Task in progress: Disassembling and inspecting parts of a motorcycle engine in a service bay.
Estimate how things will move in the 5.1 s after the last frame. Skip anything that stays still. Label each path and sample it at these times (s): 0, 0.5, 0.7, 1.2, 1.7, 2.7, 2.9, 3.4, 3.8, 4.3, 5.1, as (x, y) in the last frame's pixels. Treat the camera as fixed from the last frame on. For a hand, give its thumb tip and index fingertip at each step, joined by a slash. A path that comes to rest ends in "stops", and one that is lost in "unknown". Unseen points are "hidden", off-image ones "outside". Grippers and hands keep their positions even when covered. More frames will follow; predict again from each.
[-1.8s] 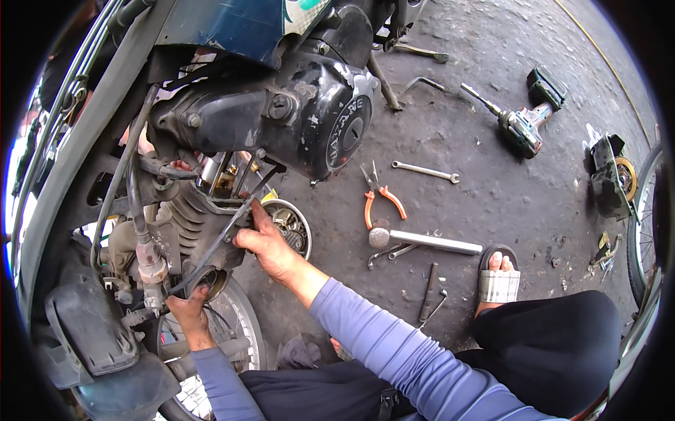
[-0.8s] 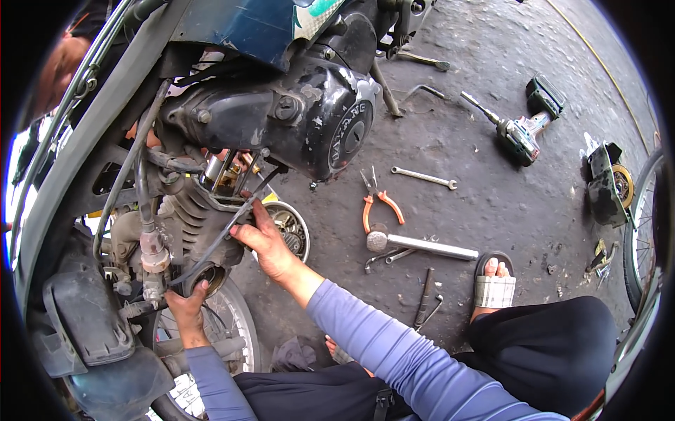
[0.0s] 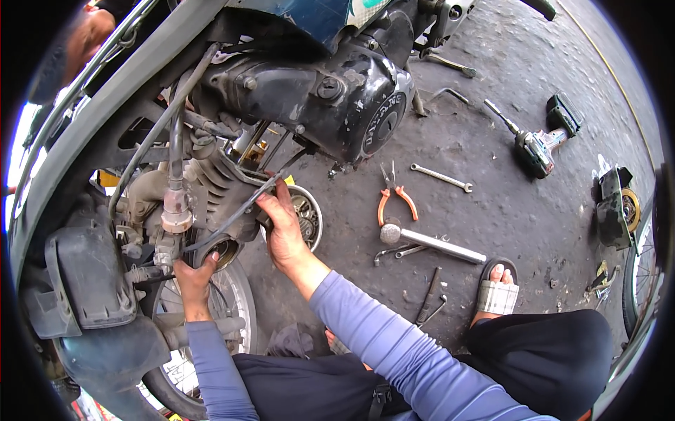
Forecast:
finned metal engine cylinder head: (221, 205) (223, 205) (221, 201) (220, 203) (230, 204) (229, 213) (229, 210) (229, 213) (233, 213) (233, 214) (240, 205)
orange-handled needle-nose pliers: (393, 194) (393, 194) (393, 194) (393, 194) (393, 194) (393, 194) (399, 192) (345, 219) (328, 228) (356, 231) (437, 228)
left hand: (213, 253)/(205, 243) (173, 243)/(164, 228) (172, 240)/(157, 230) (170, 233)/(158, 221) (208, 259)/(183, 231) (216, 251)/(198, 231) (216, 252)/(200, 233) (217, 257)/(197, 239) (218, 257)/(192, 237) (218, 257)/(200, 241) (224, 264)/(197, 238)
right hand: (263, 195)/(265, 173) (267, 191)/(267, 173) (262, 192)/(267, 173) (263, 195)/(266, 173) (316, 365)/(320, 354) (425, 207)/(427, 191) (406, 208)/(408, 192) (352, 234)/(359, 230) (331, 248)/(335, 242) (371, 243)/(379, 242) (397, 234)/(396, 228)

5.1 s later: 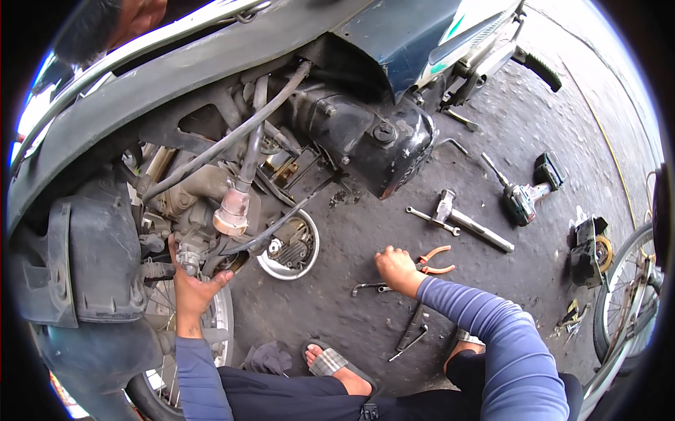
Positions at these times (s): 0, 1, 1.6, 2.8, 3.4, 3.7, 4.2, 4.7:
finned metal engine cylinder head: (251, 216) (233, 221) (228, 223) (240, 213) (241, 215) (240, 221) (239, 230) (252, 219)
left hand: (226, 271)/(202, 240) (194, 263)/(203, 238) (196, 258)/(209, 237) (228, 179)/(237, 164) (232, 204)/(236, 189) (234, 220)/(235, 204) (236, 266)/(215, 243) (239, 268)/(215, 227)
right hand: (387, 265)/(387, 260) (270, 228)/(302, 168) (271, 216)/(291, 177) (287, 213)/(286, 185) (294, 214)/(286, 187) (290, 218)/(283, 189) (282, 216)/(290, 186) (292, 212)/(304, 179)

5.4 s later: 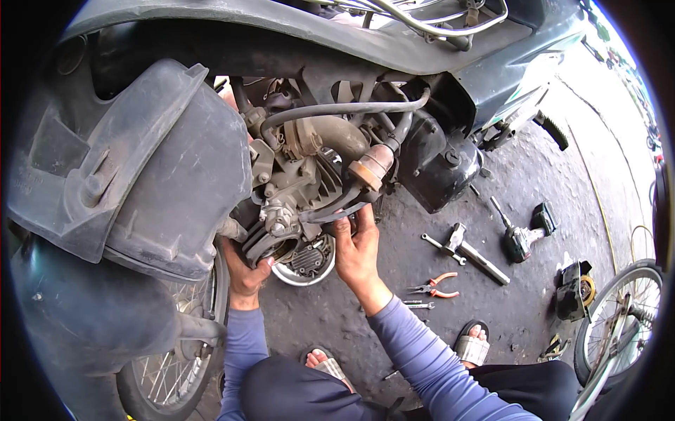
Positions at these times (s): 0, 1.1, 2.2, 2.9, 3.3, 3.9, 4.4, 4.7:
finned metal engine cylinder head: (306, 205) (273, 222) (262, 215) (258, 224) (261, 222) (248, 217) (238, 225) (239, 226)
steel-handled hammer: (474, 255) (474, 258) (316, 279) (308, 285) (307, 281) (322, 271) (353, 241) (327, 271)
left hand: (266, 258)/(239, 213) (259, 261)/(239, 225) (241, 270)/(214, 229) (241, 273)/(202, 235) (242, 269)/(206, 233) (234, 273)/(215, 238) (227, 275)/(214, 245) (231, 278)/(221, 247)
right hand: (336, 215)/(350, 189) (467, 257)/(470, 247) (303, 270)/(301, 269) (300, 280)/(297, 277) (299, 273)/(302, 286) (299, 273)/(302, 283) (348, 240)/(351, 252) (316, 272)/(312, 266)

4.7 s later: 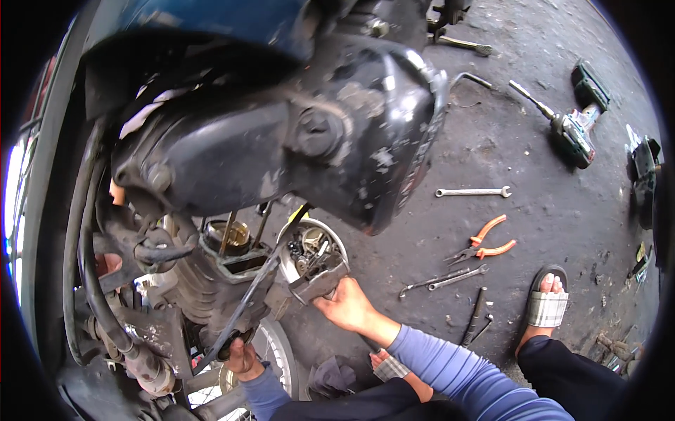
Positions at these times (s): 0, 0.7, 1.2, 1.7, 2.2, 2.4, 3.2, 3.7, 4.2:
finned metal engine cylinder head: (221, 295) (226, 287) (226, 280) (224, 284) (224, 273) (228, 275) (223, 290) (204, 291) (206, 299)
steel-handled hammer: (329, 292) (313, 311) (316, 307) (322, 312) (312, 323) (329, 310) (325, 248) stops
left hand: (239, 346)/(217, 324) (241, 343)/(207, 319) (242, 340)/(200, 319) (242, 344)/(198, 319) (237, 336)/(200, 312) (240, 335)/(199, 312) (239, 358)/(195, 327) (226, 347)/(193, 323) (227, 351)/(181, 330)
right hand: (319, 297)/(315, 289) (312, 305)/(313, 304) (309, 299)/(310, 298) (308, 293)/(319, 307) (303, 309)/(312, 312) (316, 295)/(322, 297) (309, 256)/(318, 249) (322, 253)/(323, 239) (323, 253)/(327, 243)

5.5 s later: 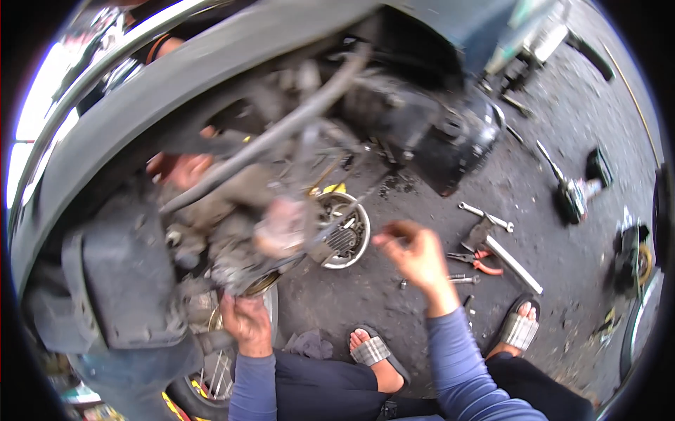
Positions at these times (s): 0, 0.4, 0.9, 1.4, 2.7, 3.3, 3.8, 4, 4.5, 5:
finned metal engine cylinder head: (269, 250) (286, 231) (276, 233) (273, 238) (269, 248) (269, 247) (262, 262) (259, 283) (294, 305) (326, 317)
left hand: (231, 293)/(228, 268) (222, 262)/(230, 246) (209, 263)/(222, 242) (205, 261)/(214, 236) (220, 271)/(227, 255) (215, 276)/(223, 260) (215, 287)/(220, 274) (226, 304)/(235, 288) (273, 326)/(282, 315) (302, 326)/(311, 323)
right hand: (401, 239)/(399, 229) (335, 228)/(321, 214) (311, 241)/(306, 221) (307, 244)/(307, 212) (296, 254)/(301, 221) (291, 263)/(296, 225) (282, 265)/(282, 241) (282, 280)/(300, 247) (320, 294)/(318, 271) (360, 306)/(345, 300)

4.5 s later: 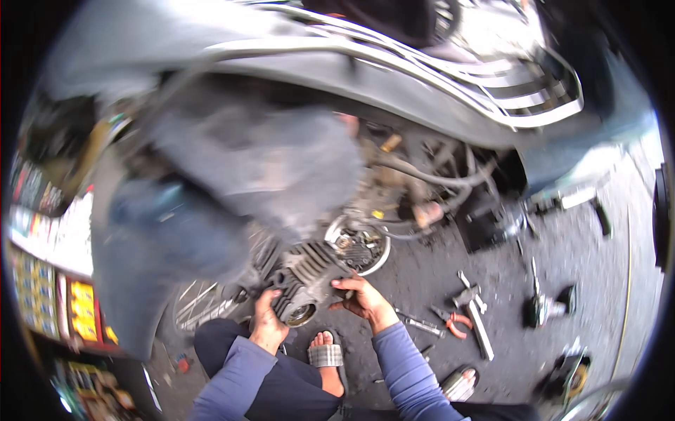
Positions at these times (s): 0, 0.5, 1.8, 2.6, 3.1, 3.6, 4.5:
finned metal engine cylinder head: (306, 282) (327, 307) hidden (26, 242) (45, 173) (80, 110) (207, 94)
left hand: (277, 290)/(287, 285) (307, 301)/(311, 303) unknown
right hand: (337, 283)/(335, 268) (370, 305)/(354, 297) unknown

